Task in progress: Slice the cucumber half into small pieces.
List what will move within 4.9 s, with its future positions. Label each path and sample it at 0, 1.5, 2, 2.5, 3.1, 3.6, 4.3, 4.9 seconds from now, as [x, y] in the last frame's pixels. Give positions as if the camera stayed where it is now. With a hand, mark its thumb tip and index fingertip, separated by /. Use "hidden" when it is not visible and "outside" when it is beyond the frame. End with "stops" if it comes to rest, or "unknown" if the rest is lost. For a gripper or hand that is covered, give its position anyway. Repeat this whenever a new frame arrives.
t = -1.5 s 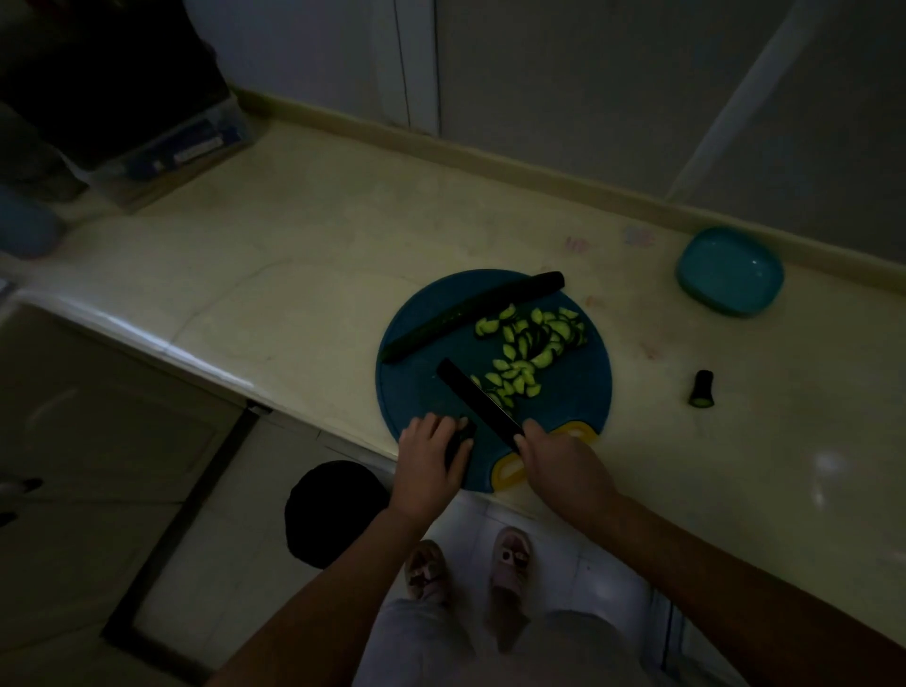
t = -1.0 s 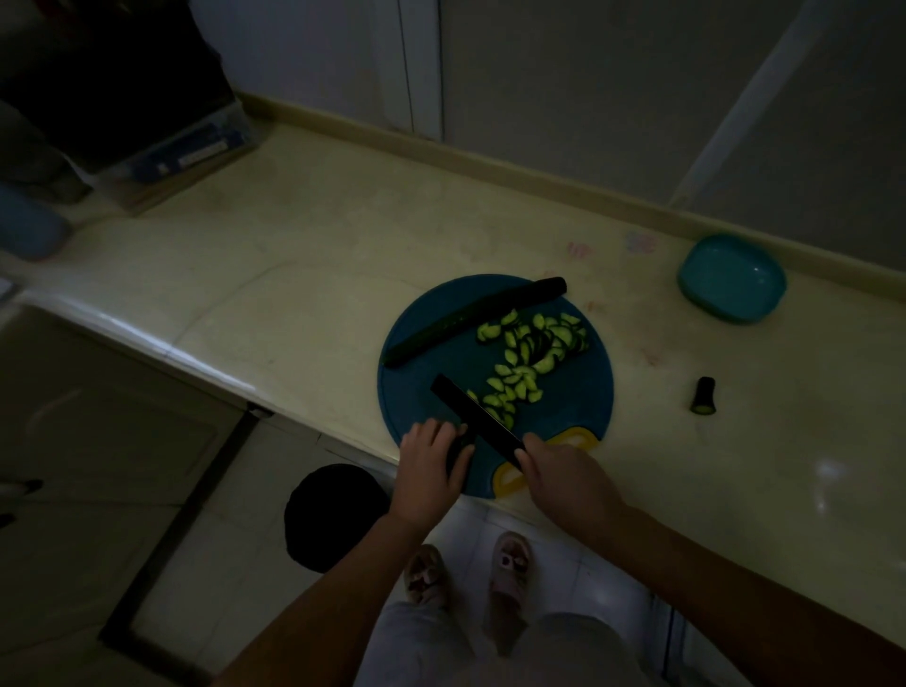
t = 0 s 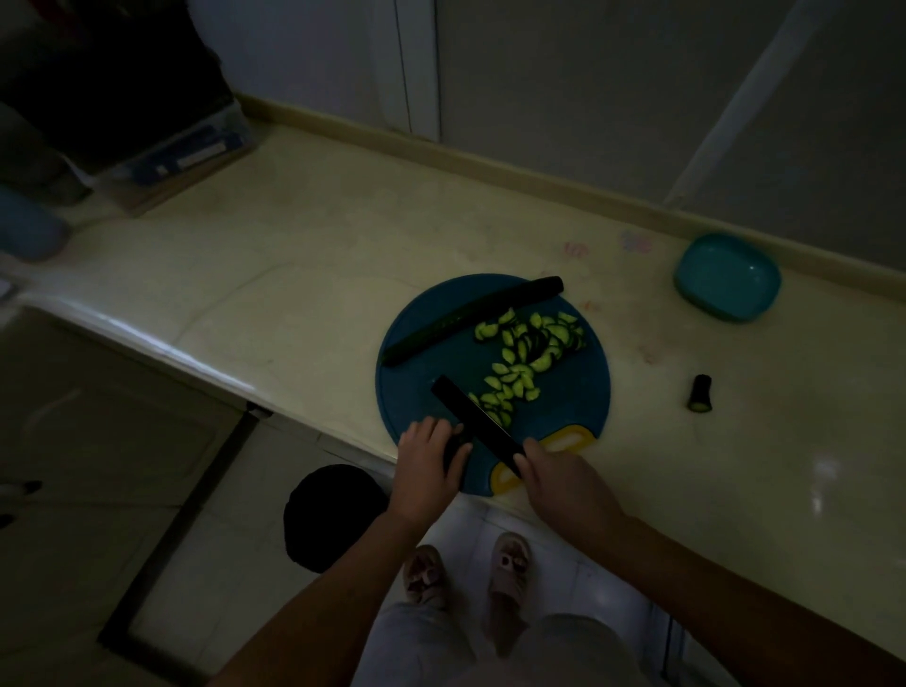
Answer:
black kitchen knife: [488, 432] [489, 433] [489, 431] [486, 434] [473, 430] [486, 428] [472, 428] [469, 423]
right hand: [516, 449]/[522, 451] [516, 446]/[523, 451] [518, 447]/[527, 452] [515, 451]/[523, 456] [499, 442]/[506, 440] [514, 445]/[522, 452] [493, 445]/[500, 441] [488, 444]/[497, 443]

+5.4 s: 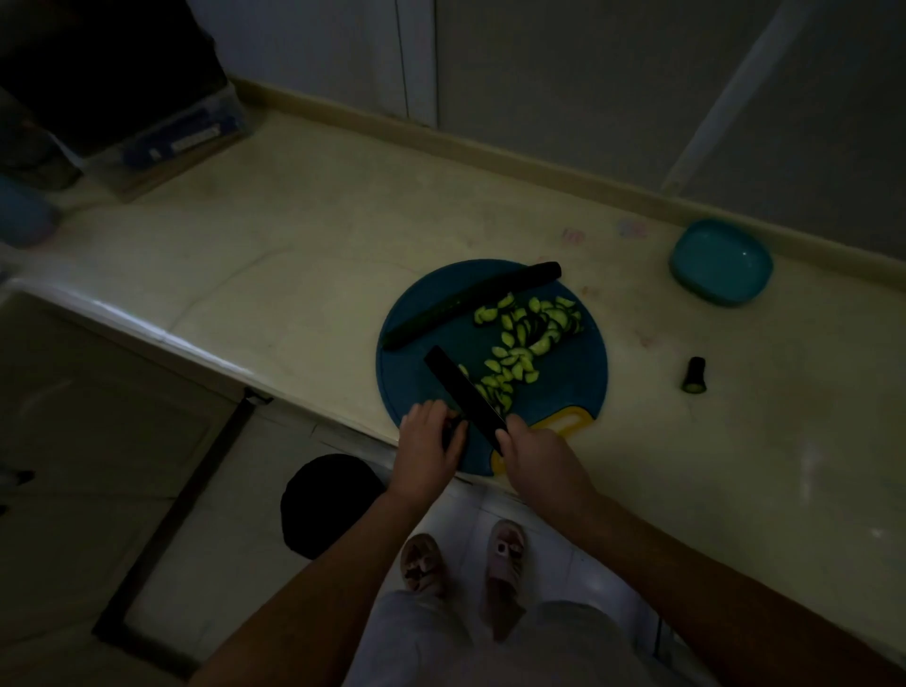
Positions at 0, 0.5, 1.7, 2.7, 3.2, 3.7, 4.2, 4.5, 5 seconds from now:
right hand: [500, 423]/[506, 422] [501, 427]/[508, 429] [503, 430]/[510, 437] [498, 433]/[506, 441] [504, 433]/[511, 437] [504, 434]/[511, 442] [496, 435]/[504, 440] [496, 436]/[503, 440] [506, 433]/[515, 435]

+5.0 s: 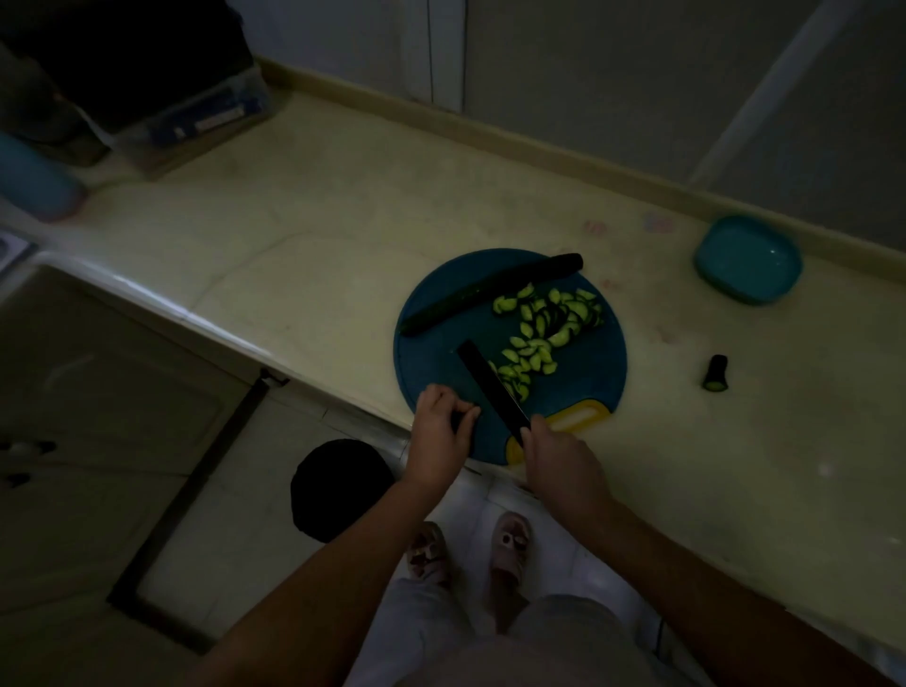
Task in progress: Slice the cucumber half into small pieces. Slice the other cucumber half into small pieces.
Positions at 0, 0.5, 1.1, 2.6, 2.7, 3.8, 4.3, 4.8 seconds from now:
black kitchen knife: [504, 405] [495, 410] [492, 409] [580, 370] [576, 367] [614, 341] [578, 413] [547, 398]
left hand: [471, 407]/[464, 415] [469, 411]/[466, 416] [469, 412]/[464, 417] [562, 428]/[569, 329] [561, 427]/[568, 331] [515, 361]/[493, 324] [425, 348]/[440, 331] [417, 353]/[434, 338]
right hand: [523, 423]/[531, 426] [516, 430]/[525, 434] [511, 429]/[520, 432] [618, 413]/[609, 377] [610, 416]/[600, 378] [657, 379]/[664, 343] [607, 416]/[622, 413] [570, 389]/[585, 383]

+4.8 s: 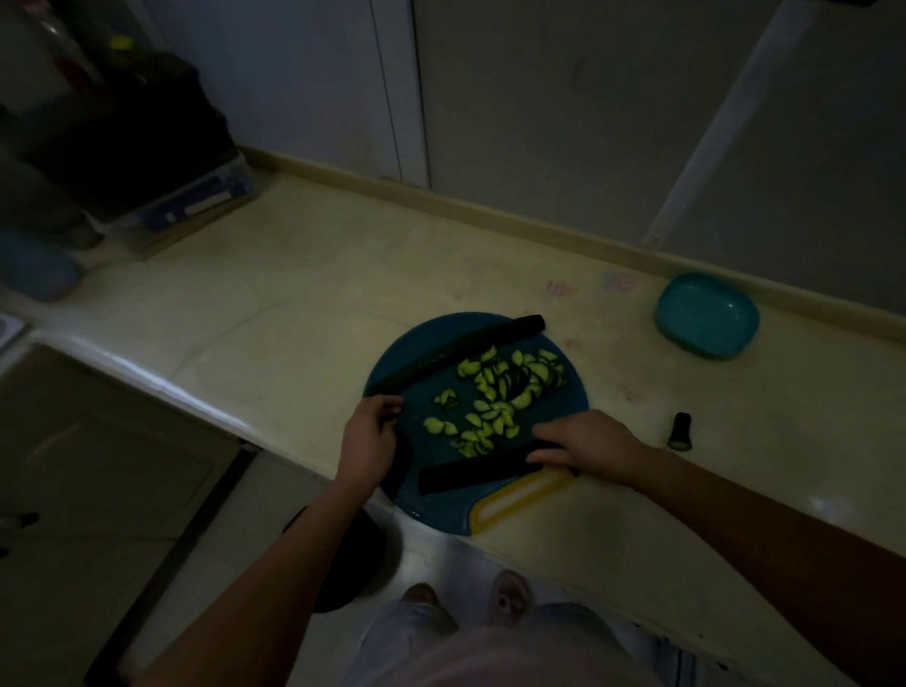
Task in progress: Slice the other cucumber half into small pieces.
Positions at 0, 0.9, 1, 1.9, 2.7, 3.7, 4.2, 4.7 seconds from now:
black kitchen knife: [507, 463] [500, 405] [509, 413] [621, 407] [578, 385] [495, 394] [453, 390] [540, 391]
long cucumber half: [453, 353] [452, 348] [454, 348] [464, 376] [408, 373] [383, 385] [383, 387] [431, 397]
pile of cucumber slices: [497, 397] [495, 373] [495, 377] [497, 379] [497, 379] [459, 379] [423, 379] [433, 379]
left hand: [381, 420]/[398, 404] [442, 333]/[444, 332] [454, 335]/[449, 327] [469, 378]/[476, 359] [413, 361]/[417, 350] [379, 374]/[385, 374] [376, 375]/[382, 374] [430, 382]/[436, 380]
right hand: [528, 455]/[544, 446] [516, 406]/[533, 401] [524, 420]/[543, 414] [640, 445]/[649, 452] [582, 417]/[593, 422] [487, 427]/[494, 421] [449, 421]/[454, 417] [543, 407]/[553, 421]

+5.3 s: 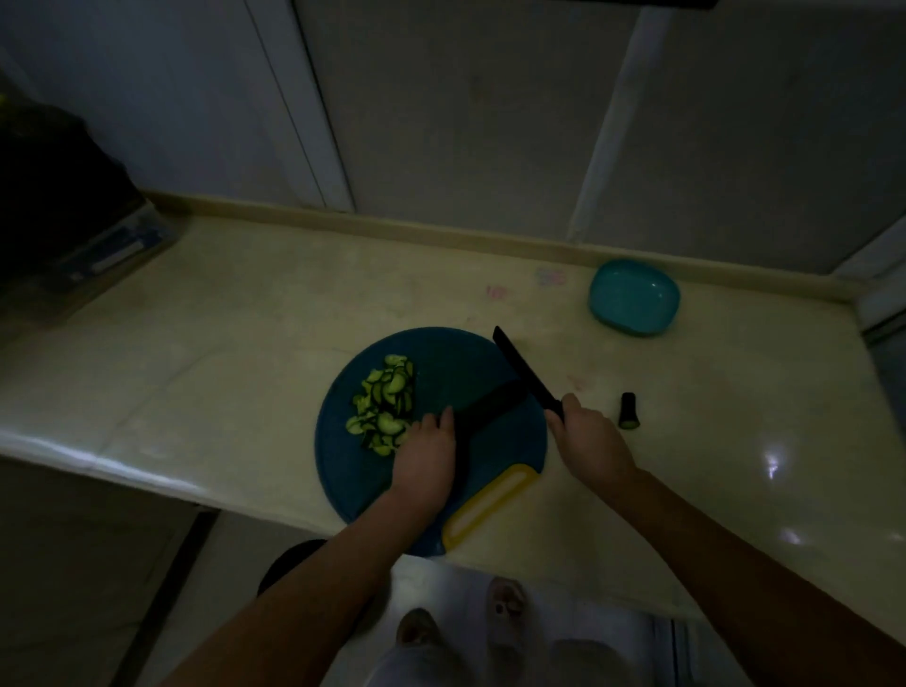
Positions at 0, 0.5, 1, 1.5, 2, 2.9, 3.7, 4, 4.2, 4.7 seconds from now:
black kitchen knife: [537, 387] [523, 383] [509, 376] stops
left hand: [447, 435]/[447, 398] [494, 418]/[499, 379] [488, 423]/[494, 385] [488, 424]/[492, 386] [489, 428]/[490, 388] [489, 425]/[493, 384] [486, 420]/[489, 387] [487, 422]/[489, 388] [485, 421]/[488, 388] [486, 414]/[489, 386]
right hand: [550, 408]/[563, 411] [539, 405]/[542, 396] [526, 392]/[534, 391] [530, 394]/[537, 390] [529, 398]/[536, 392] [529, 401]/[537, 405] [531, 402]/[537, 395] [531, 404]/[535, 396] [527, 404]/[532, 403] [527, 403]/[534, 404]

